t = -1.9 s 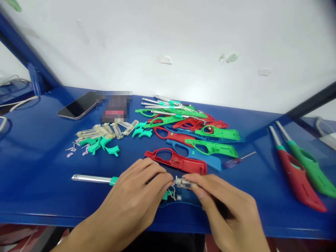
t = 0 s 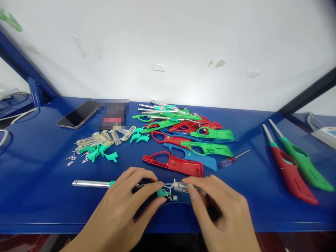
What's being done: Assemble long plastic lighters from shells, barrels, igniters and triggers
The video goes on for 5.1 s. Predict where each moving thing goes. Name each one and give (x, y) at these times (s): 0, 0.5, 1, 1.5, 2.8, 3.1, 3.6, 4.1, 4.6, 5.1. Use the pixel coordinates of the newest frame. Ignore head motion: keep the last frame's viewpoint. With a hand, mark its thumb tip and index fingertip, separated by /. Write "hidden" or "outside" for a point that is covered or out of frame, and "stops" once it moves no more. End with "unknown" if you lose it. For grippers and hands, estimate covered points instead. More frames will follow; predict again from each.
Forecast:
left hand: (160, 191)/(166, 187) (159, 194)/(165, 189) (154, 195)/(169, 193) (148, 199)/(174, 191) (145, 197)/(175, 185) (147, 196)/(177, 184) (141, 201)/(175, 191) (136, 208)/(171, 197) (134, 202)/(174, 195) (159, 191)/(170, 179)
right hand: (191, 184)/(184, 186) (192, 185)/(184, 187) (193, 185)/(184, 186) (191, 186)/(188, 185) (190, 186)/(187, 192) (192, 186)/(186, 192) (194, 190)/(186, 196) (192, 189)/(185, 194) (191, 189)/(190, 178) (170, 203)/(170, 189)

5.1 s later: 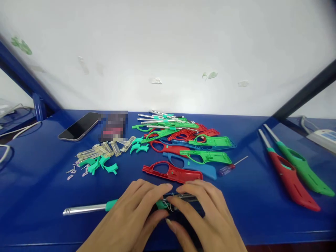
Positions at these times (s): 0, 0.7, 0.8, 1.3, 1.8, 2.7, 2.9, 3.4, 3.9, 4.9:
blue lighter body with metal barrel: (155, 204) (153, 206) (154, 206) (155, 208) (155, 208) (148, 207) (149, 206) (150, 205) (150, 205) (146, 206)
blue lighter shell cover: (193, 165) (193, 165) (193, 165) (193, 165) (193, 165) (193, 165) (193, 165) (192, 165) (198, 160) (179, 209)
left hand: (159, 205)/(170, 191) (162, 207)/(169, 189) (162, 208)/(169, 188) (164, 207)/(168, 197) (166, 209)/(173, 210) (129, 210)/(141, 206) (128, 209)/(139, 208) (128, 208)/(140, 203) (132, 208)/(141, 198) (130, 205)/(140, 198)
right hand: (171, 217)/(170, 201) (169, 220)/(169, 203) (170, 221)/(170, 202) (177, 210)/(167, 205) (181, 206)/(171, 205) (205, 191)/(200, 190) (212, 182)/(204, 175) (210, 180)/(209, 167) (222, 180)/(222, 171) (202, 219)/(201, 210)

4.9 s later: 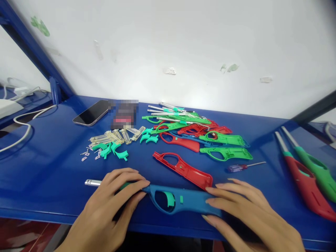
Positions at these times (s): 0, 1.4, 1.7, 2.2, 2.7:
blue lighter shell cover: (186, 200) hidden (187, 198) (185, 203) (177, 201)
left hand: (140, 190)/(150, 185) (123, 191)/(152, 183) (134, 185)/(153, 187) (137, 190)/(147, 188) (135, 197)/(153, 184)

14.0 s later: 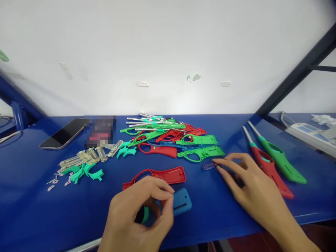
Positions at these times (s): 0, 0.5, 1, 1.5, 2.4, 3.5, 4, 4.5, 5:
blue lighter body with metal barrel: (147, 214) (151, 219) (150, 219) (151, 219) (154, 215) (150, 214) stops
blue lighter shell cover: (168, 209) (170, 210) (171, 217) (172, 219) (182, 205) (182, 207) (181, 211) stops
purple-handled screwdriver: (215, 165) (209, 174) (284, 188) (243, 173) (212, 172) (210, 173) (210, 175) (209, 179) (213, 181)
left hand: (187, 198)/(176, 201) (182, 194)/(186, 203) (183, 195)/(192, 200) (185, 199)/(195, 202) (186, 189)/(191, 191) (181, 194)/(189, 196) (185, 207)/(193, 190) (187, 205)/(192, 195) (186, 205)/(192, 195)
right hand: (221, 167)/(215, 161) (215, 174)/(212, 173) (277, 179)/(290, 153) (237, 171)/(246, 149) (199, 180)/(202, 157) (197, 178)/(201, 156) (199, 180)/(200, 157) (201, 186)/(200, 167) (202, 186)/(220, 151)

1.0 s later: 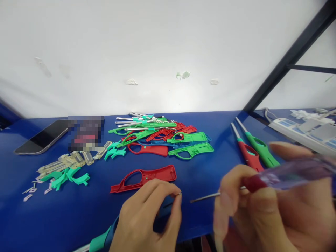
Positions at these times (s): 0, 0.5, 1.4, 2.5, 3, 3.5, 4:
blue lighter body with metal barrel: (136, 222) (138, 222) (141, 217) (137, 217) stops
blue lighter shell cover: (159, 218) (159, 220) (171, 204) (171, 206) (170, 210) stops
purple-handled screwdriver: (260, 182) (225, 169) (196, 169) (194, 171) (195, 173) (195, 177) (197, 179)
left hand: (171, 194)/(181, 198) (174, 198)/(183, 200) (174, 188)/(180, 189) (170, 193)/(179, 194) (174, 206)/(182, 188) (177, 203)/(182, 193) (176, 204)/(181, 193)
right hand: (254, 173)/(265, 147) (221, 168)/(228, 145) (185, 178)/(187, 155) (184, 177)/(186, 154) (186, 178)/(186, 155) (189, 184)/(187, 165) (189, 184)/(205, 148)

